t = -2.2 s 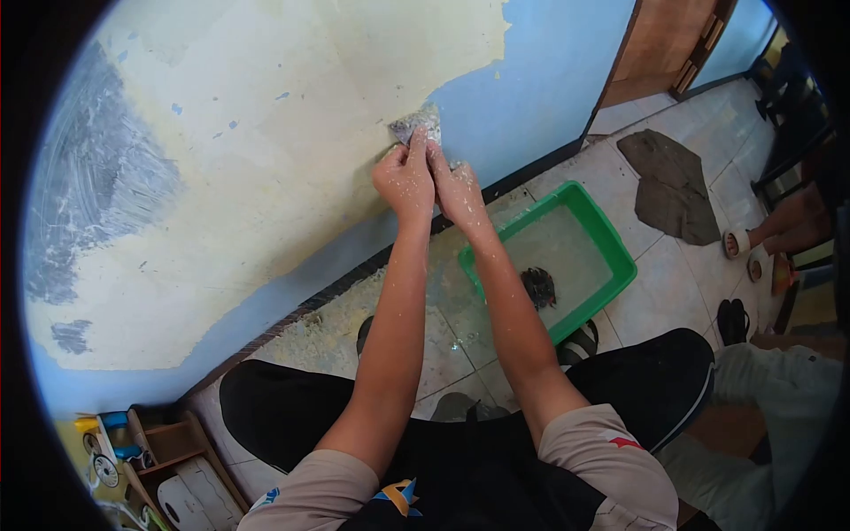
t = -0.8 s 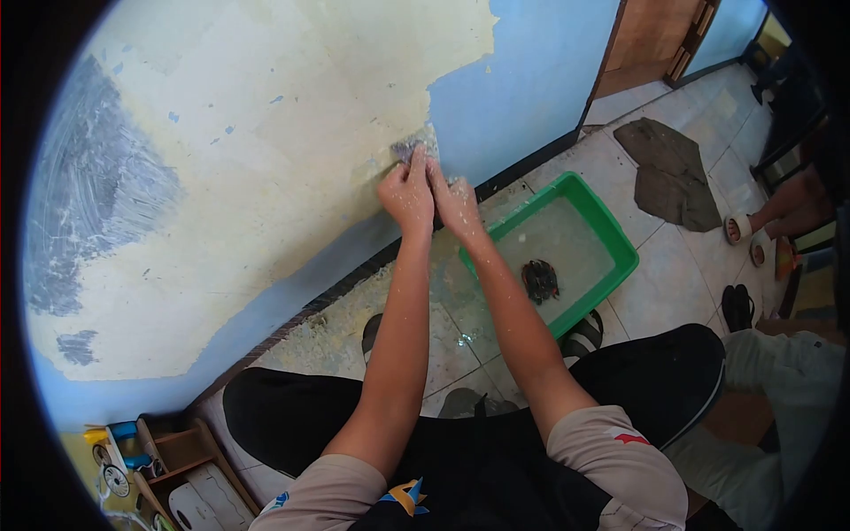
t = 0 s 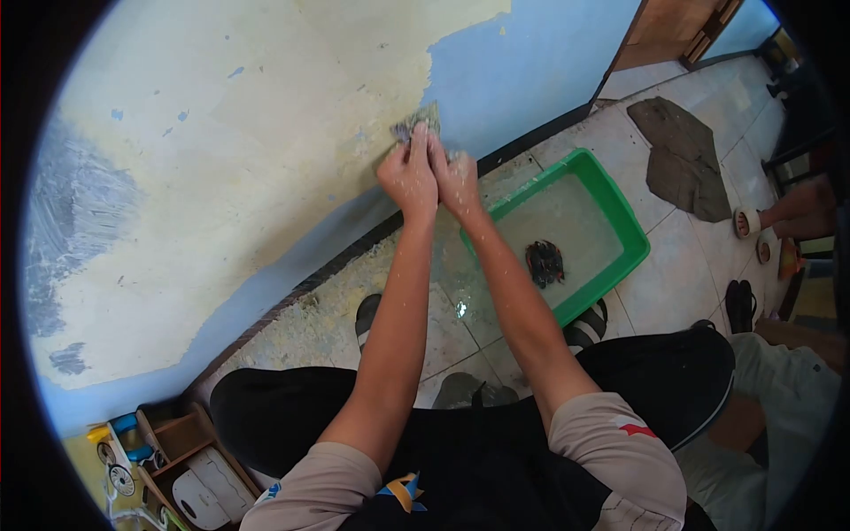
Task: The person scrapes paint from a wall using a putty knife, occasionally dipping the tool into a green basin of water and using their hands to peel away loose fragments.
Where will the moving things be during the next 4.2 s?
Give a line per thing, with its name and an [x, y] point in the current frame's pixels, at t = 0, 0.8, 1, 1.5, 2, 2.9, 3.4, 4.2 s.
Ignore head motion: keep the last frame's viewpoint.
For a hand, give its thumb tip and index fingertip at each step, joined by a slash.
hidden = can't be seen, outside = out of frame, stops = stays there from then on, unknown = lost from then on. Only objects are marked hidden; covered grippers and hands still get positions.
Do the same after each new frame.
putty knife with wooden handle: [421, 129] [410, 147] [410, 137] [405, 136] [404, 127] [403, 111] [416, 159] [413, 169]
left hand: [421, 128]/[424, 154] [410, 145]/[416, 168] [409, 139]/[415, 165] [403, 136]/[409, 165] [404, 127]/[407, 154] [404, 114]/[405, 151] [417, 159]/[420, 183] [413, 168]/[418, 192]
right hand: [429, 143]/[436, 165] [419, 156]/[427, 186] [419, 153]/[429, 184] [411, 149]/[419, 178] [409, 141]/[420, 169] [415, 130]/[412, 176] [428, 165]/[432, 191] [420, 177]/[427, 205]

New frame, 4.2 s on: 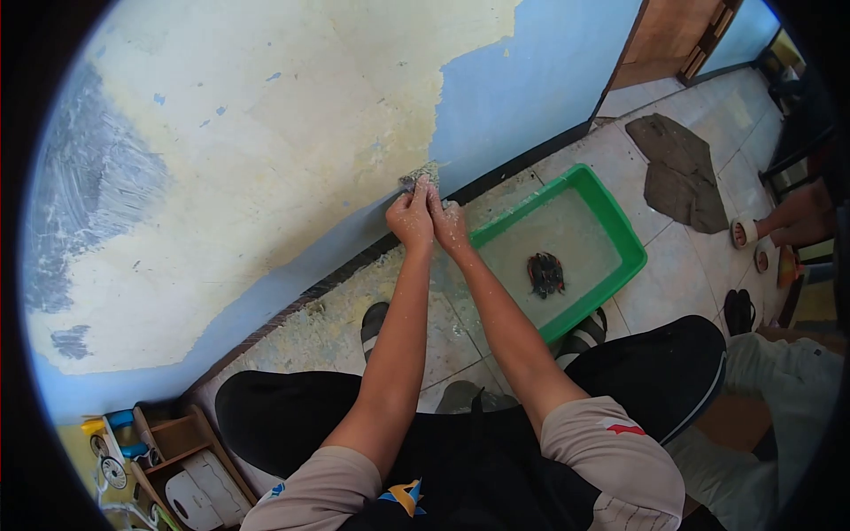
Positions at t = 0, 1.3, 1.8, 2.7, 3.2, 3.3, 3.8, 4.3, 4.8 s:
right hand: [428, 188]/[434, 216] [431, 189]/[438, 215] [430, 182]/[436, 205] [427, 186]/[436, 211] [423, 174]/[426, 201] [427, 189]/[434, 212] [427, 192]/[434, 218] [433, 184]/[436, 209] [436, 191]/[437, 219]

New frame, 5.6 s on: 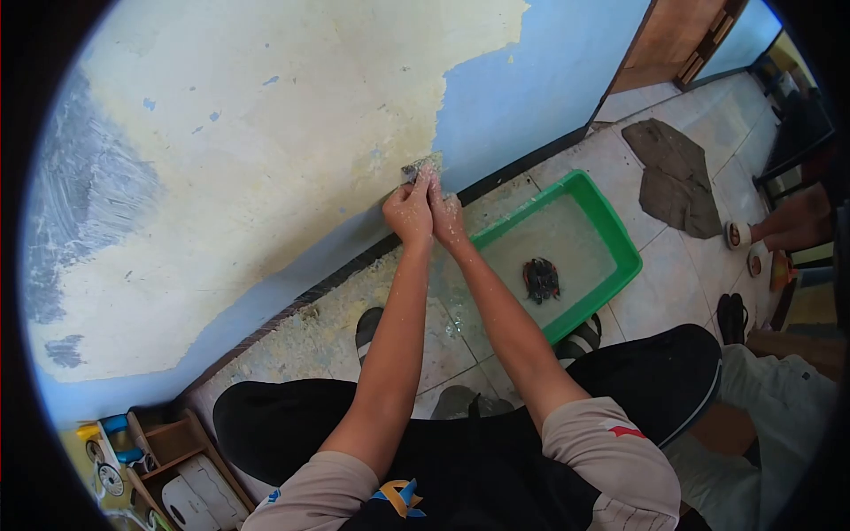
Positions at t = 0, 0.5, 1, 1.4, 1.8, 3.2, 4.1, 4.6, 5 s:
putty knife with wooden handle: [424, 171] [417, 179] [448, 192] [456, 184] [459, 203] [441, 185] [509, 155] [566, 209] [547, 227]
green plastic basin: [551, 259] [551, 259] [548, 257] [522, 282] [495, 312] [490, 315] [490, 315] [498, 318] [478, 319]
left hand: [424, 174]/[425, 197] [418, 167]/[421, 187] [440, 168]/[443, 184] [448, 161]/[449, 175] [453, 181]/[449, 202] [441, 180]/[433, 200] [479, 225]/[466, 212] [466, 264]/[449, 262] [449, 260]/[436, 249]
right hand: [432, 180]/[428, 207] [434, 175]/[433, 210] [615, 202]/[617, 211] [575, 213]/[579, 220] [541, 232]/[553, 234] [444, 194]/[448, 232] [517, 163]/[506, 199] [563, 217]/[560, 242] [544, 233]/[541, 260]

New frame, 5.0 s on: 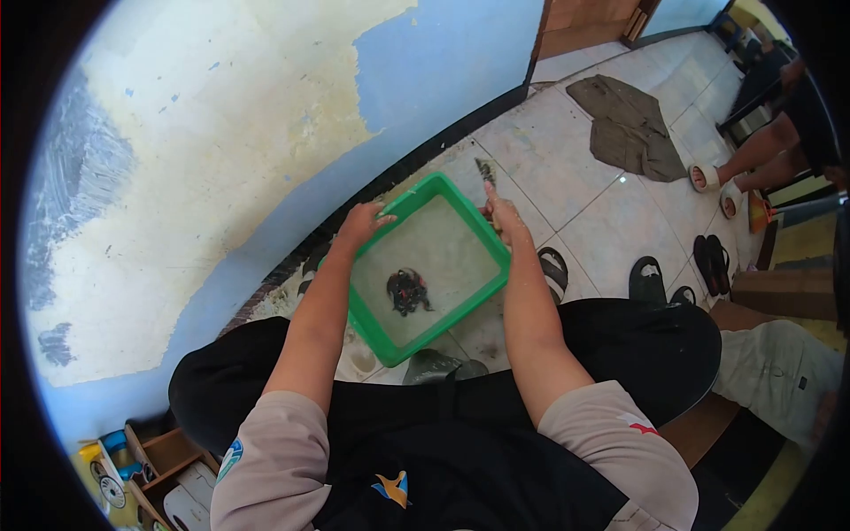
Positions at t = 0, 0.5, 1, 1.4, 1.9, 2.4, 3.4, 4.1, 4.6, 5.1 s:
putty knife with wooden handle: [487, 177] [445, 209] [429, 211] [435, 210] [435, 216] hidden hidden [390, 149] [382, 148] [375, 153]
green plastic basin: [425, 268] [405, 296] [397, 300] [394, 296] [403, 307] [385, 320] [334, 359] stops
left hand: [396, 220]/[384, 213] [364, 268]/[360, 251] [359, 273]/[350, 252] [357, 267]/[348, 247] [389, 238]/[376, 214] [585, 194]/[571, 161] [488, 204]/[488, 183] [397, 154]/[397, 155] [381, 144]/[388, 157] [374, 147]/[380, 163]
right hand: [485, 183]/[488, 210] [439, 217]/[448, 231] [429, 240]/[437, 240] [425, 239]/[433, 238] [426, 239]/[431, 239] [386, 276]/[385, 280] [441, 336]/[446, 336] [398, 163]/[400, 185] [387, 162]/[392, 187] [382, 165]/[385, 188]

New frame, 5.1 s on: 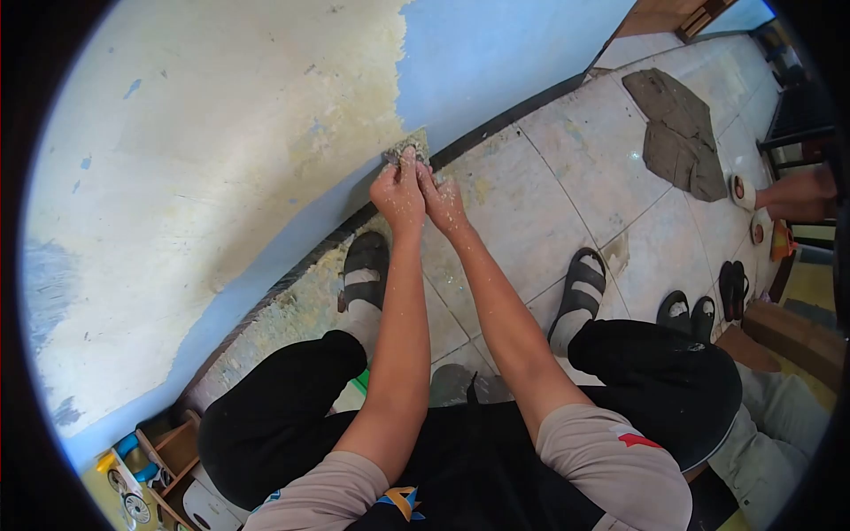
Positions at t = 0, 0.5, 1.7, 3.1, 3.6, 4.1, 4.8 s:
putty knife with wooden handle: [409, 153] [408, 159] [402, 148] [399, 157] [398, 156] [393, 144] [391, 142]
left hand: [411, 149]/[416, 170] [404, 156]/[413, 177] [399, 148]/[414, 167] [398, 153]/[408, 175] [396, 152]/[407, 173] [393, 145]/[401, 171] [389, 133]/[400, 160]
right hand: [417, 168]/[419, 195] [415, 174]/[422, 199] [413, 160]/[418, 189] [409, 168]/[416, 193] [407, 163]/[413, 189] [402, 158]/[408, 185] [402, 153]/[409, 179]

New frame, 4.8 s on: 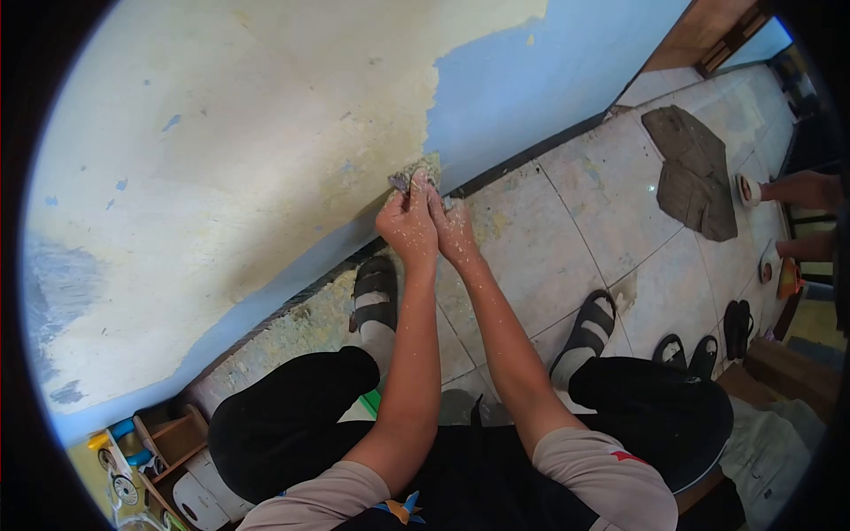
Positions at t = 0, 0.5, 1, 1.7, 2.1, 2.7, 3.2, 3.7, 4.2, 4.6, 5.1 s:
putty knife with wooden handle: [416, 178] [420, 185] [418, 175] [417, 177] [407, 158] [418, 182] [417, 174] [418, 173] [433, 180] [429, 187] [427, 176]
left hand: [415, 172]/[423, 198] [421, 182]/[425, 202] [417, 171]/[421, 188] [417, 175]/[423, 195] [409, 155]/[415, 177] [416, 172]/[421, 195] [418, 172]/[418, 206] [418, 172]/[423, 199] [435, 179]/[438, 205] [432, 182]/[436, 204] [427, 178]/[430, 195]
right hand: [425, 190]/[430, 213] [428, 197]/[433, 224] [425, 187]/[435, 212] [426, 193]/[436, 228] [419, 173]/[420, 188] [425, 190]/[428, 217] [427, 184]/[427, 218] [430, 187]/[426, 222] [443, 188]/[446, 219] [441, 191]/[441, 218] [433, 188]/[438, 214]

